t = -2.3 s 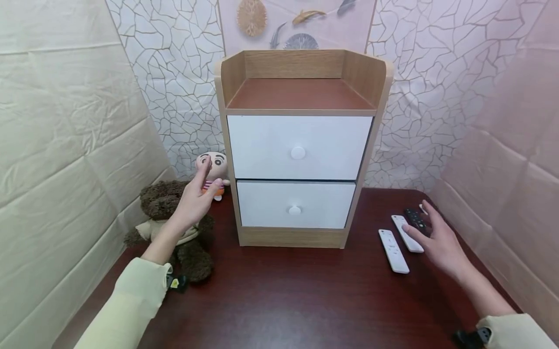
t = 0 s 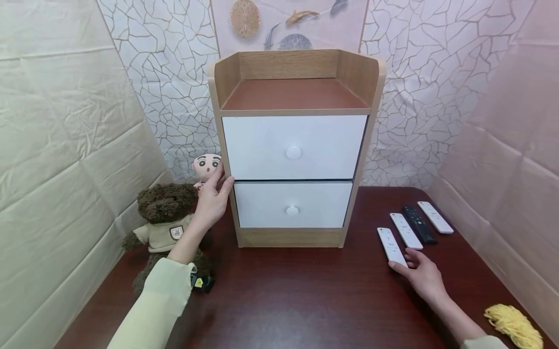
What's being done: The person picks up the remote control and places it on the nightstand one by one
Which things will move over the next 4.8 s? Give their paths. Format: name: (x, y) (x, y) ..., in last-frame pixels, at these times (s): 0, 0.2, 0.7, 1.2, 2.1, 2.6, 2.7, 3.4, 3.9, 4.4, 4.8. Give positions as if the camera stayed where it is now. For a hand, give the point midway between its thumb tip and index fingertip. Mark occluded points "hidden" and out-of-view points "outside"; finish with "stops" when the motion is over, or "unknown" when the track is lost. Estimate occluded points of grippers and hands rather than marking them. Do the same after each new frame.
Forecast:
white remote control: (391, 248) (391, 248) (392, 247) (392, 247) (400, 237) (409, 227) (412, 222) (416, 189) (409, 169) (385, 148) (349, 133)
right hand: (402, 255) (401, 255) (401, 258) (405, 259) (416, 253) (425, 243) (425, 237) (433, 212) (427, 194) (405, 173) (372, 155)

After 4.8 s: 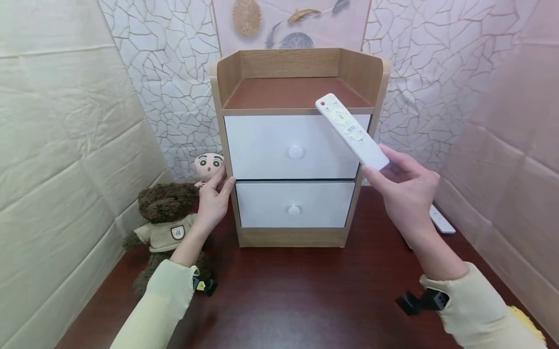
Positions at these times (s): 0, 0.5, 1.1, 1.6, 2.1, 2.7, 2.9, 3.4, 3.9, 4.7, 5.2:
white remote control: (352, 132) (317, 108) (294, 99) (284, 96) (276, 95) (267, 96) (266, 96) (262, 96) (260, 95) stops
right hand: (376, 155) (339, 129) (316, 115) (300, 108) (288, 102) (274, 100) (272, 100) (268, 100) (268, 98) (266, 101) (273, 100)

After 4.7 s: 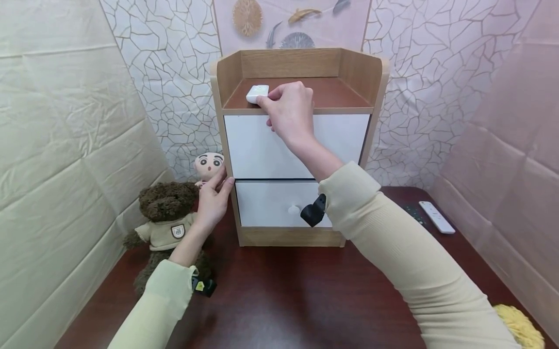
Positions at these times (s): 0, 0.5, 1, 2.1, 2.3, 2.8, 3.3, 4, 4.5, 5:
right hand: (266, 101) (273, 100) (345, 141) (432, 211) (434, 221) (429, 235) (427, 238) (420, 238) stops

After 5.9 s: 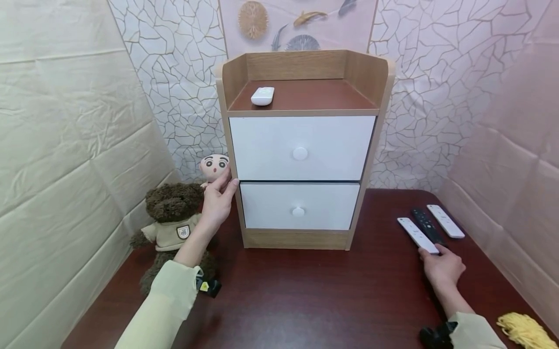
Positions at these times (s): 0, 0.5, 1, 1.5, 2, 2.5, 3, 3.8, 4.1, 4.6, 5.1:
white remote control: (418, 236) (421, 232) (429, 220) (427, 204) (422, 188) (407, 166) (371, 137) (320, 102) (313, 97) (306, 92) (302, 94)
right hand: (433, 245) (436, 243) (442, 231) (447, 221) (443, 208) (432, 187) (398, 153) (347, 117) (336, 110) (322, 98) (315, 98)

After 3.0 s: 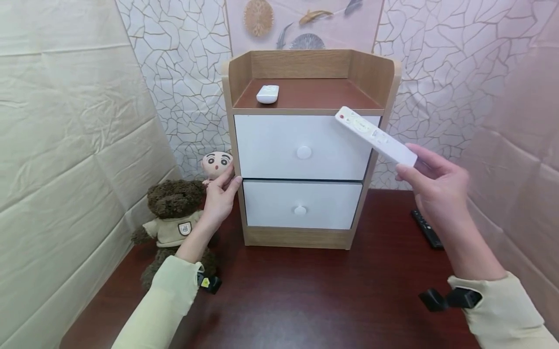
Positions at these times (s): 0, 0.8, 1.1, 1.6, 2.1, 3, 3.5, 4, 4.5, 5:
white remote control: (376, 137) (325, 102) (318, 96) (311, 91) (307, 93) (301, 96) (299, 95) stops
right hand: (402, 154) (352, 117) (341, 110) (328, 97) (320, 97) (311, 97) (310, 97) (306, 99) (308, 100) (366, 124)

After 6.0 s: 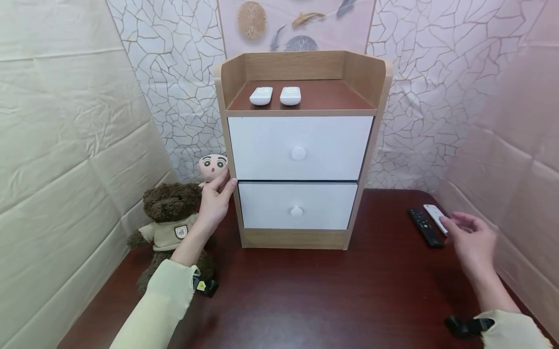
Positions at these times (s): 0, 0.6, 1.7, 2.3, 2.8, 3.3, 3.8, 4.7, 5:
black remote control: (425, 228) (425, 228) (424, 227) (426, 228) (426, 228) (428, 229) (426, 230) (441, 214) (440, 202)
right hand: (448, 215) (445, 232) (441, 239) (440, 240) (438, 241) (441, 240) (443, 236) (456, 226) (458, 214)

